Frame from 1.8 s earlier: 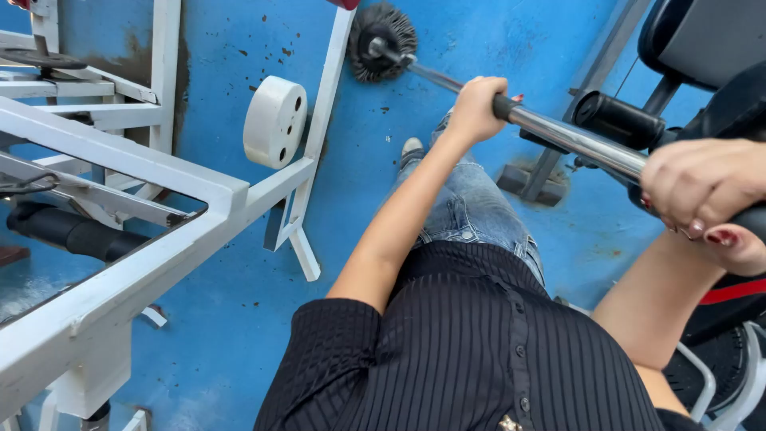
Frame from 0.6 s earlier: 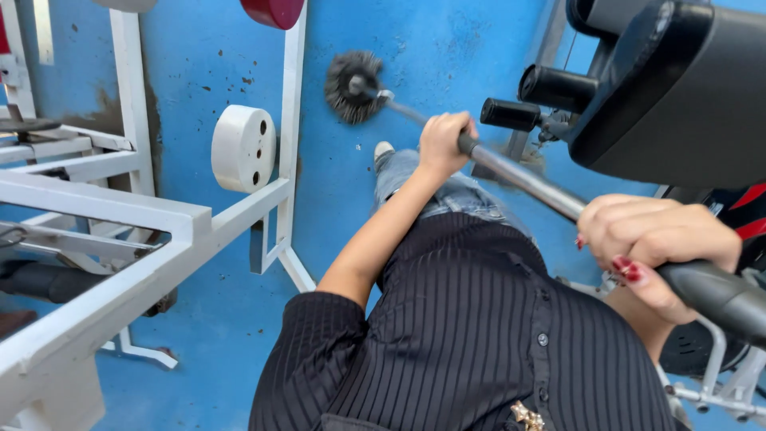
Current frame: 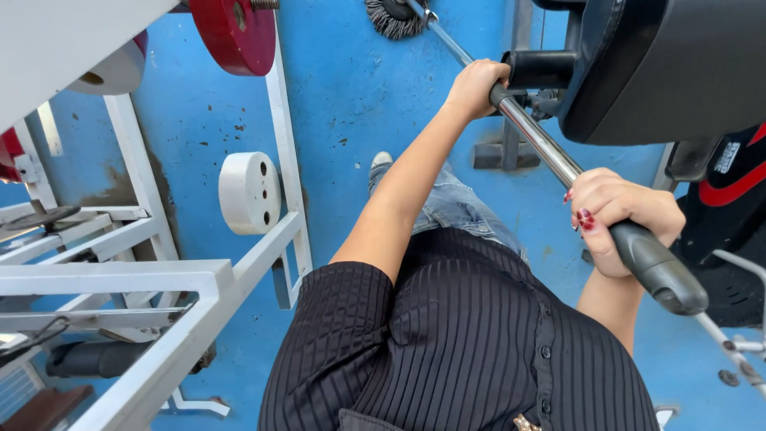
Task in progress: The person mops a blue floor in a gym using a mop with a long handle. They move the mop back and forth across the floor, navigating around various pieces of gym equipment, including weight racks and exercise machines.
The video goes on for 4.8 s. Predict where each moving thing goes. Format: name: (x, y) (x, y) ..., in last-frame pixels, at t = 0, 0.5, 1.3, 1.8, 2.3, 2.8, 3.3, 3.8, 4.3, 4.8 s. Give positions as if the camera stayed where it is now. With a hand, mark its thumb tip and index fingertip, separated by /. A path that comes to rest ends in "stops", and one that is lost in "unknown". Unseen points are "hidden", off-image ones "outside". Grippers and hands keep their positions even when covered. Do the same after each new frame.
long-handled spin mop with round grey head: (499, 96) (443, 172) (469, 328) (467, 340) (443, 221) (460, 186) (477, 350) (467, 378) (465, 262) (484, 291)
left hand: (492, 92)/(499, 92) (451, 155)/(452, 159) (467, 284)/(465, 291) (459, 308)/(459, 314) (434, 194)/(440, 196) (441, 172)/(448, 157) (464, 335)/(464, 332) (455, 369)/(453, 369) (448, 249)/(451, 250) (476, 284)/(468, 275)
right hand: (580, 210)/(592, 238) (491, 331)/(508, 339) outside outside (464, 345)/(453, 335) (492, 300)/(474, 302) outside outside (467, 388)/(470, 376) (478, 417)/(487, 412)

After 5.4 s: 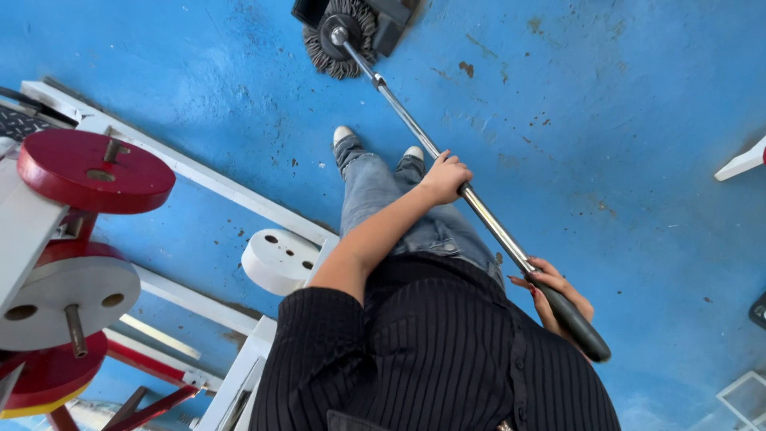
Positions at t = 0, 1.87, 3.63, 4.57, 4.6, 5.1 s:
long-handled spin mop with round grey head: (458, 186) (382, 136) (474, 95) (481, 177) (493, 166) (669, 29)
left hand: (463, 193)/(462, 185) (391, 136)/(396, 138) (467, 109)/(465, 102) (467, 143)/(464, 156) (477, 134)/(475, 147) (645, 37)/(643, 35)
right hand: (527, 290)/(527, 275) (535, 105)/(548, 118) unknown

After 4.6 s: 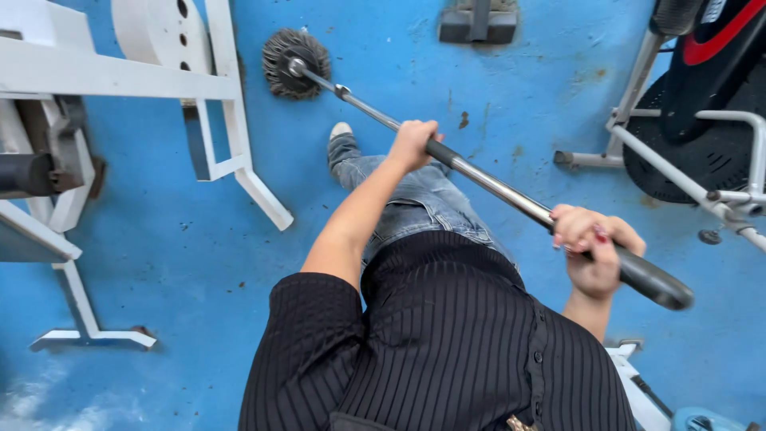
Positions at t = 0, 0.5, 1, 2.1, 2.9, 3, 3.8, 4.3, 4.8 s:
long-handled spin mop with round grey head: (438, 151) (591, 208) (540, 162) (449, 210) (571, 276) (551, 271) (383, 246) (400, 288) (410, 304)
left hand: (442, 137)/(430, 142) (571, 204)/(574, 201) (521, 158)/(525, 156) (440, 183)/(431, 189) (551, 255)/(554, 257) (532, 250)/(535, 250) (392, 203)/(382, 210) (404, 233)/(396, 247) (408, 256)/(405, 265)
right hand: (585, 233)/(579, 249) outside (754, 257)/(731, 265) (582, 297)/(574, 310) outside/(721, 423) (738, 419)/(700, 410) (496, 329)/(495, 330) (518, 382)/(523, 368) (525, 364)/(524, 347)

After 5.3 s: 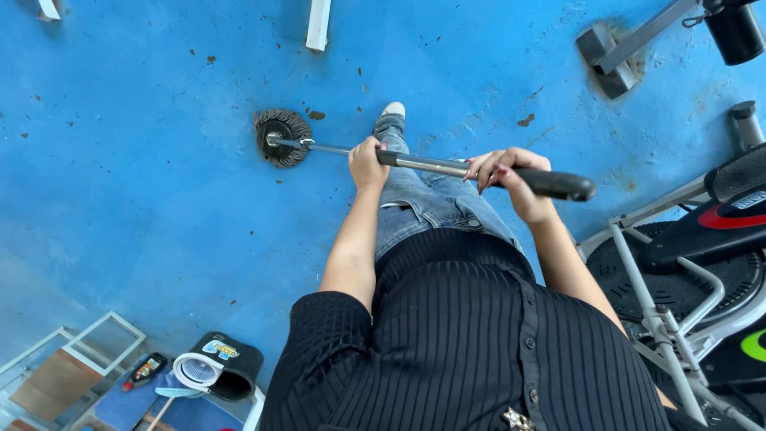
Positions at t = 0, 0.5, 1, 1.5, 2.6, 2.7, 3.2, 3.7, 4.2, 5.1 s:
long-handled spin mop with round grey head: (385, 157) (420, 140) (327, 107) (416, 150) (508, 199) (481, 202) (356, 222) (462, 249) (586, 255) (415, 293)
left hand: (382, 148)/(379, 150) (413, 143)/(414, 135) (332, 116)/(336, 105) (419, 139)/(416, 136) (496, 171)/(502, 174) (472, 177)/(480, 178) (368, 199)/(366, 195) (466, 213)/(466, 211) (567, 213)/(576, 216) (413, 258)/(414, 255)
right hand: (498, 167)/(495, 185) (555, 197)/(541, 217) (394, 151)/(396, 167) (534, 221)/(526, 240) (622, 334)/(604, 340) (591, 333)/(575, 334) (431, 302)/(431, 309) (583, 375)/(576, 382) (690, 424)/(680, 427) (513, 387)/(507, 385)

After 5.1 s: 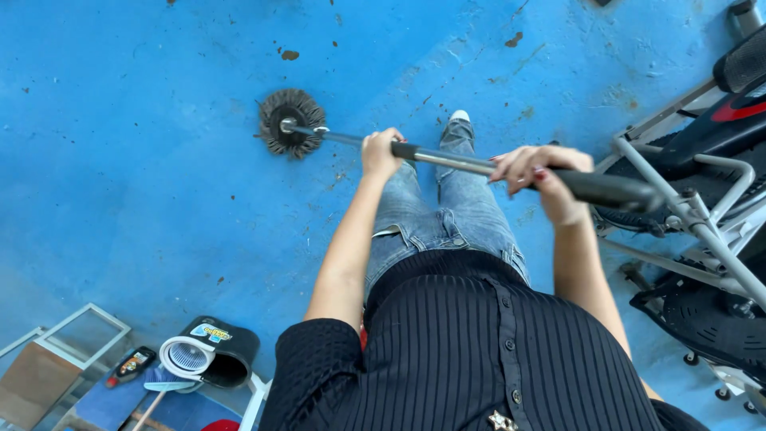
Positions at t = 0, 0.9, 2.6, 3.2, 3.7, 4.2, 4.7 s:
long-handled spin mop with round grey head: (403, 150) (658, 145) (374, 153) (513, 38) (393, 126) (286, 231) (250, 216)
left hand: (401, 148)/(402, 142) (625, 130)/(628, 133) (385, 139)/(383, 135) (496, 66)/(498, 51) (403, 127)/(401, 99) (313, 201)/(300, 200) (262, 221)/(248, 208)
right hand: (534, 168)/(524, 188) outside (528, 146)/(523, 155) outside (591, 11)/outside (337, 208)/(338, 208) (306, 92)/(280, 121)

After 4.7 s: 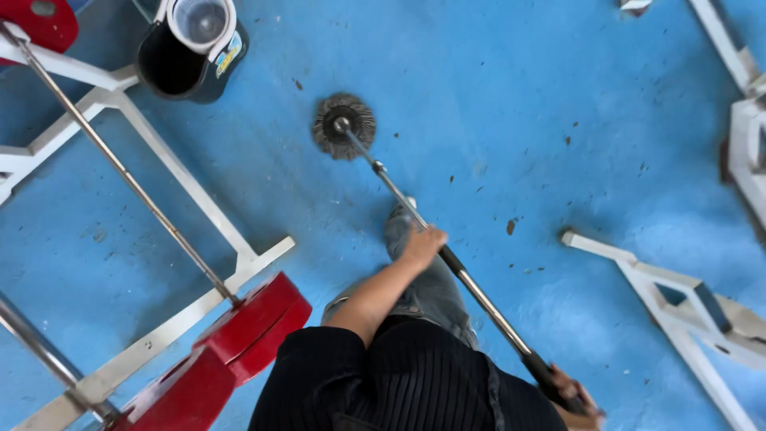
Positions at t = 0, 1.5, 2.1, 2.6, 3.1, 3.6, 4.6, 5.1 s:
long-handled spin mop with round grey head: (449, 257) (342, 69) (412, 139) (350, 65) outside (358, 40) outside outside
left hand: (428, 247)/(444, 237) (353, 56)/(354, 62) (432, 139)/(437, 145) (381, 74)/(380, 99) (300, 11)/outside (403, 100)/(403, 97) (378, 52)/(390, 49) (361, 50)/(355, 47)
right hand: (600, 419)/(580, 389) outside unknown

